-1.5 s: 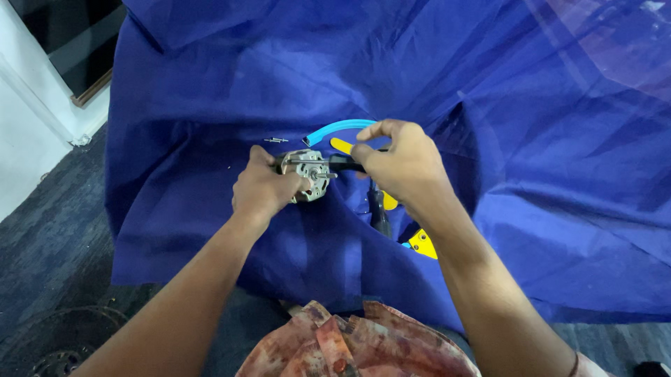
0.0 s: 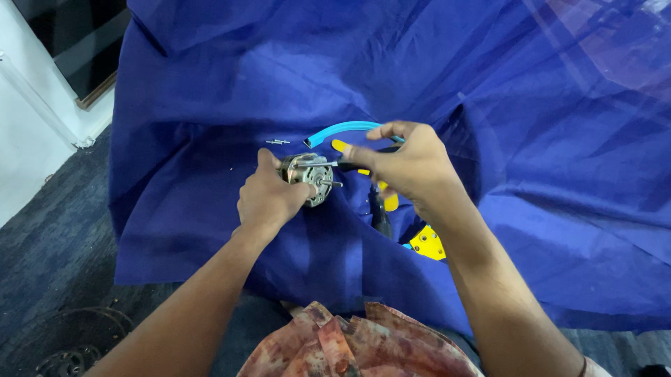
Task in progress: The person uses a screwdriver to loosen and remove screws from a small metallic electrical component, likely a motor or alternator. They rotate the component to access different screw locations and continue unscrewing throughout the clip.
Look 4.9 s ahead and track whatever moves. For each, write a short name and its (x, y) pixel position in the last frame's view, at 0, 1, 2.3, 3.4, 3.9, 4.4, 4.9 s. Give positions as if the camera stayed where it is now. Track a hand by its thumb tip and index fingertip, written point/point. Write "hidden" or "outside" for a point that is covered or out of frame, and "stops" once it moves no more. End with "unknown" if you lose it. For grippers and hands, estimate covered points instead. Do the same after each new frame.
right hand: (355, 159)/(373, 149) (358, 171)/(363, 136) (367, 148)/(372, 157) (359, 148)/(366, 162) (354, 156)/(379, 153) (350, 163)/(373, 143) (349, 172)/(357, 128)

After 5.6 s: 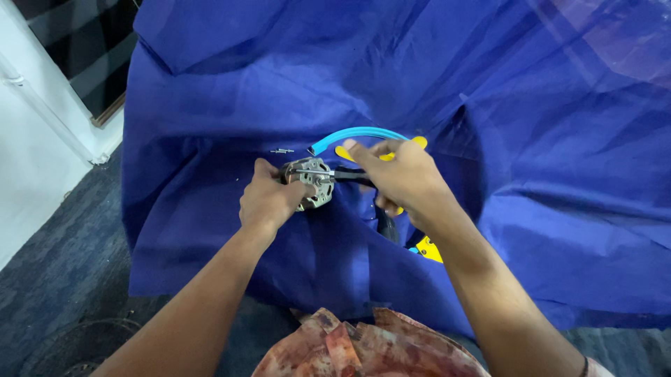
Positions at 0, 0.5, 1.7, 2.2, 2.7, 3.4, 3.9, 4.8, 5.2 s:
black-handled screwdriver: (350, 175) (343, 173) (340, 172) (351, 171) (348, 176) (352, 167) (354, 165) (357, 162) (361, 155)
right hand: (351, 151)/(368, 166) (347, 171)/(372, 142) (343, 167)/(368, 145) (350, 184)/(359, 152) (362, 168)/(372, 154) (363, 154)/(374, 163) (373, 151)/(386, 164) (380, 139)/(393, 154) (381, 141)/(396, 143)

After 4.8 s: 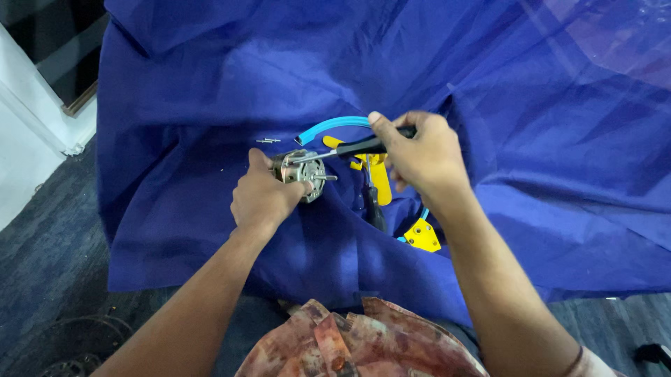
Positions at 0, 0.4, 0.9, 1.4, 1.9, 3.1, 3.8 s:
right hand: (375, 124)/(387, 140) (376, 126)/(391, 128) (388, 109)/(395, 142) (377, 116)/(382, 122) (379, 116)/(389, 130) (362, 129)/(373, 112) (377, 126)/(390, 146)

